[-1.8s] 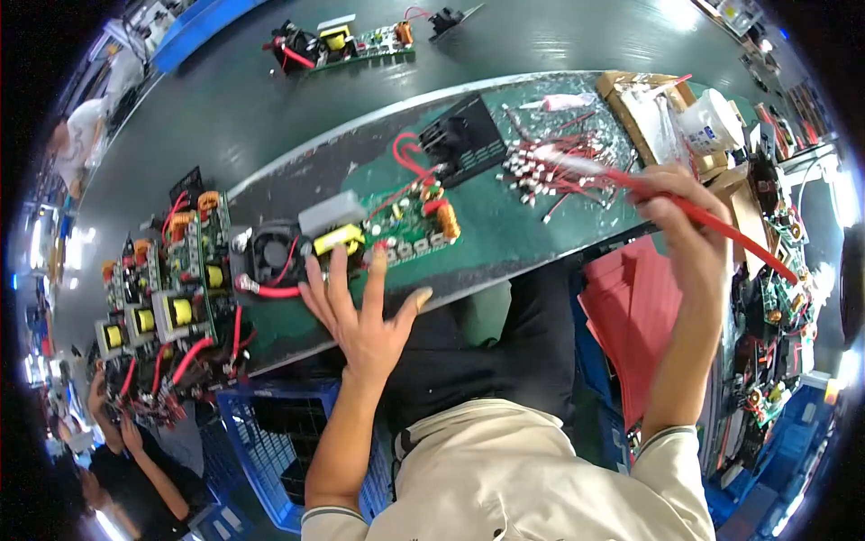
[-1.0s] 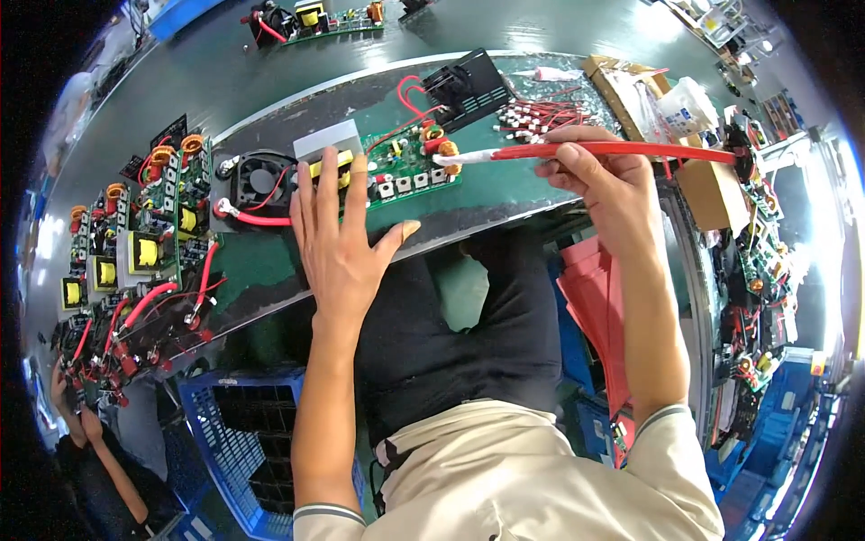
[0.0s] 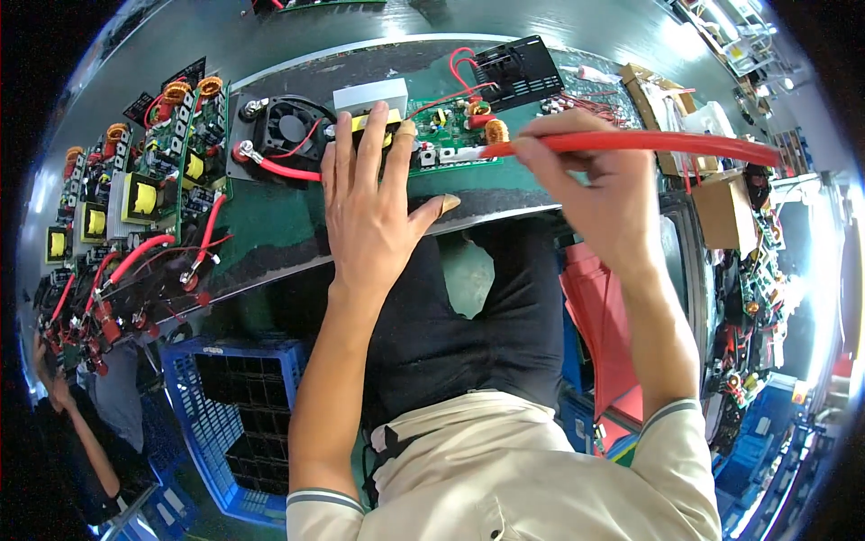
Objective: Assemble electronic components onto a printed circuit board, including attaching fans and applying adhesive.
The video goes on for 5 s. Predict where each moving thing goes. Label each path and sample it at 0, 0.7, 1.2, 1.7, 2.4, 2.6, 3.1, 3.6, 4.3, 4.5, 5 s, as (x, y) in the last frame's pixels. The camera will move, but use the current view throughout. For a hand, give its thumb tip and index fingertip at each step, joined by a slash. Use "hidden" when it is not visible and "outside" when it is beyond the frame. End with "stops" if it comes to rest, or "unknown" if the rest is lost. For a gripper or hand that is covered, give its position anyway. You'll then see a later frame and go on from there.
long red applicator stick: (622, 139) (586, 138) (597, 130) (603, 145) (664, 168) (670, 147) stops
circuit board with fan and end panels: (399, 133) (399, 133) (399, 133) (399, 133) (399, 133) (384, 88) outside (358, 3) stops
left hand: (444, 199)/(407, 128) (447, 203)/(404, 125) (446, 197)/(399, 113) (440, 200)/(392, 117) (262, 150)/(225, 115) (258, 48)/(231, 31) outside outside (396, 16)/(389, 2) (390, 8)/outside (351, 38)/(341, 36)
right hand: (525, 139)/(522, 126) (495, 137)/(489, 119) (512, 138)/(512, 124) (521, 165)/(501, 144) (664, 154)/(664, 130) (685, 159)/(685, 133) (624, 150)/(616, 124) outside outside (387, 6)/outside outside

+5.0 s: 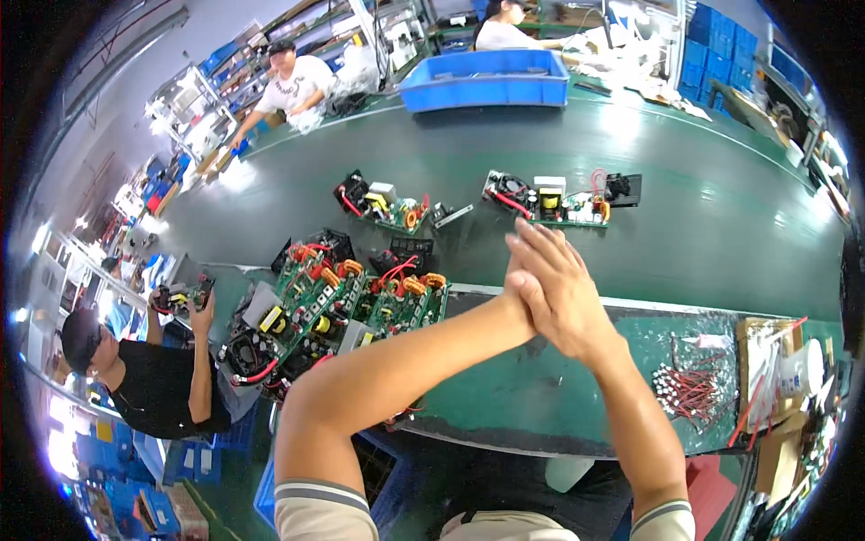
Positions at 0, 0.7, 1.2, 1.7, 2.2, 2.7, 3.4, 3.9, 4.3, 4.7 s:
circuit board with fan and end panels: (384, 204) (384, 204) (366, 225) (341, 202) (404, 126) (601, 357) (587, 366) (593, 363) stops
left hand: (541, 276)/(534, 271) (478, 256)/(474, 235) (335, 207)/(322, 196) (303, 171)/(301, 166) (345, 24)/(353, 7) (601, 244)/(603, 229) (555, 304)/(558, 280) (583, 321)/(569, 275) (595, 312)/(584, 290) (594, 351)/(586, 314)
right hand: (518, 275)/(515, 238) (445, 259)/(431, 220) (497, 395)/(507, 361) (487, 392)/(497, 365) (595, 409)/(608, 377) (600, 425)/(602, 373) (624, 313)/(639, 285) (623, 328)/(616, 297) (653, 305)/(633, 279) (583, 299)/(556, 296)

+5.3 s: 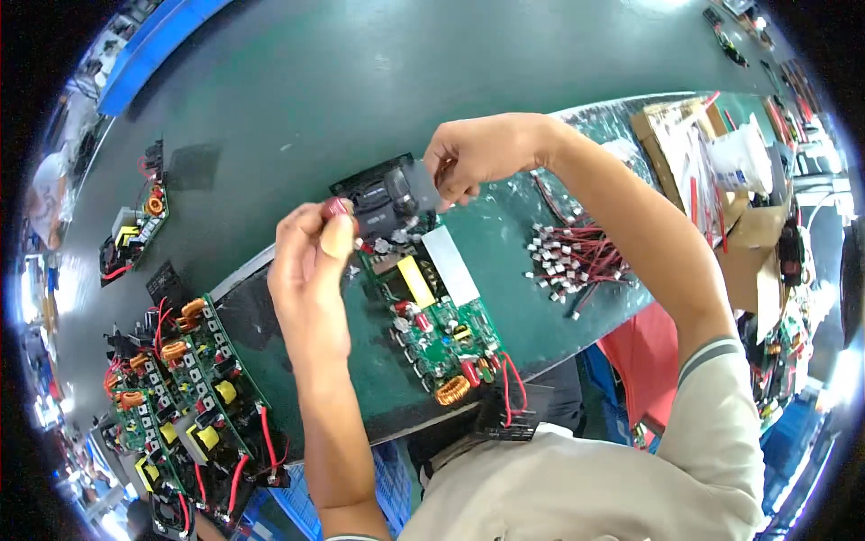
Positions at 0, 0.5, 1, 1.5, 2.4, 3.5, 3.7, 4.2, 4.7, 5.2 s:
circuit board with fan and end panels: (426, 291) (431, 300) (430, 299) (433, 299) (436, 303) (439, 315) stops
white adhesive tube: (616, 150) (616, 150) (616, 150) (616, 150) (616, 150) (595, 158) (591, 159) (517, 299) (596, 225) (519, 241)
left hand: (342, 223)/(336, 207) (320, 195)/(334, 188) (306, 223)/(314, 206) (285, 243)/(294, 222) (279, 252)/(286, 228) (288, 255)/(252, 231) (377, 263)/(311, 223) (479, 266)/(386, 192) (436, 255)/(409, 187) (432, 286)/(400, 222)
right hand: (442, 207)/(449, 206) (445, 211)/(434, 216) (424, 220)/(412, 218) (424, 225)/(412, 223) (419, 222)/(413, 218) (548, 156)/(529, 104) (588, 161)/(586, 153) (524, 292)/(549, 212) (617, 206)/(562, 184) (512, 241)/(490, 231)

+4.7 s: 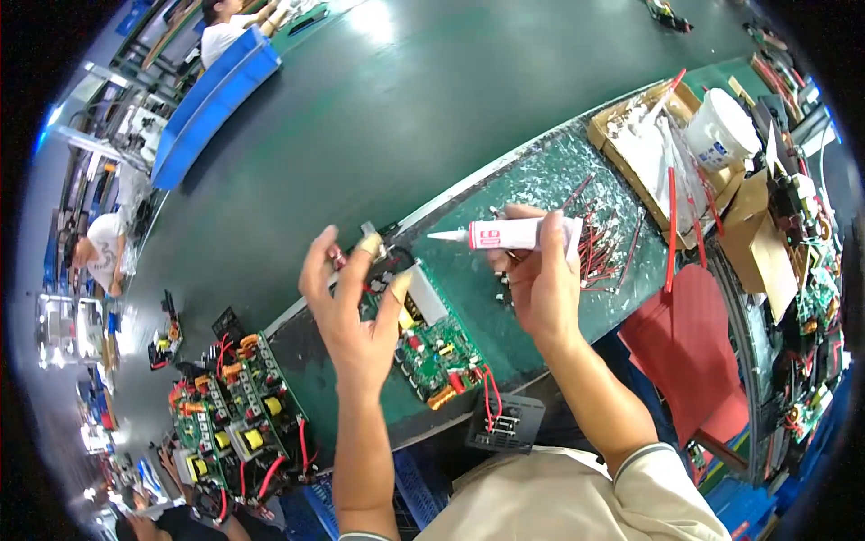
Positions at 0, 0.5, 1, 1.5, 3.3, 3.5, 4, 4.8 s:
circuit board with fan and end panels: (419, 331) (419, 331) (419, 331) (419, 331) (382, 339) (387, 356) stops
white adhesive tube: (520, 234) (468, 271) (469, 271) (471, 272) (558, 165) stops
red and black connector wire: hidden hidden hidden hidden hidden (541, 238) (526, 170) (424, 294)
left hand: (406, 283)/(367, 236) (419, 309)/(385, 263) (423, 308)/(391, 269) (422, 311)/(393, 272) (373, 320)/(359, 303) (381, 347)/(372, 320) (373, 357)/(346, 315) (372, 338)/(361, 303)
right hand: (552, 213)/(505, 207) (474, 264)/(461, 260) (476, 262)/(461, 260) (479, 261)/(462, 259) (536, 258)/(539, 243) (532, 242)/(537, 234) (524, 159)/(523, 159) (430, 345)/(433, 322)

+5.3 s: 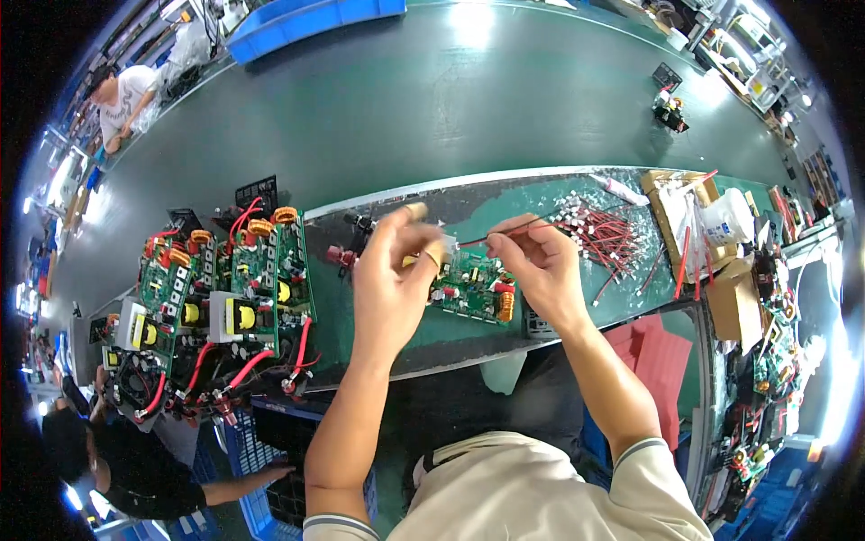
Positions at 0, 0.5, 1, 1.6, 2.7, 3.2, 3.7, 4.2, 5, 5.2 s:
red and black connector wire: (497, 234) (463, 257) (467, 249) (453, 249) (486, 250) (505, 266) (504, 280) (502, 271) (510, 275) (510, 275)
left hand: (439, 244)/(421, 209) (462, 340)/(455, 294) (458, 340)/(454, 289) (459, 331)/(446, 285) (468, 259)/(478, 240) (497, 272)/(502, 259) (494, 291)/(504, 273) (486, 276)/(498, 265) (494, 280)/(506, 272) (493, 281)/(503, 273)
right hand: (494, 240)/(490, 236) (469, 271)/(468, 260) (466, 270)/(467, 262) (463, 273)/(468, 265) (501, 262)/(501, 254) (553, 271)/(559, 268) (564, 316)/(576, 310) (541, 335)/(555, 314) (526, 285)/(530, 266) (522, 288)/(528, 265)

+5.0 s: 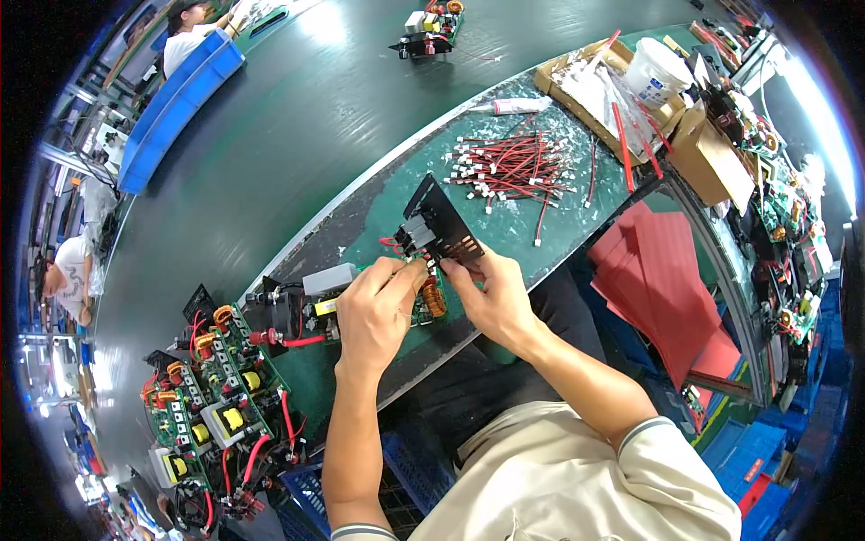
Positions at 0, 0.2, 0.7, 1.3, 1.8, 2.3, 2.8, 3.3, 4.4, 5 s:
circuit board with fan and end panels: (338, 300) (338, 300) (338, 300) (338, 300) (338, 300) (338, 300) (338, 300) (338, 300) (362, 297) (368, 286)
red and black connector wire: (424, 264) (425, 265) (414, 269) (421, 253) (419, 248) (410, 245) (405, 248) (409, 253) (377, 240) (377, 240)
left hand: (412, 278)/(418, 264) (411, 279)/(415, 266) (411, 283)/(410, 276) (413, 292)/(422, 259) (412, 274)/(412, 258) (394, 255)/(400, 238) (398, 260)/(397, 248) (403, 266)/(407, 254) (415, 314)/(368, 254) (400, 315)/(333, 261)
right hand: (447, 265)/(444, 242) (445, 269)/(441, 242) (439, 278)/(433, 243) (424, 286)/(428, 301) (469, 241)/(471, 233) (434, 242)/(433, 213) (437, 256)/(429, 217) (440, 273)/(429, 224) (438, 302)/(417, 249) (459, 301)/(455, 253)

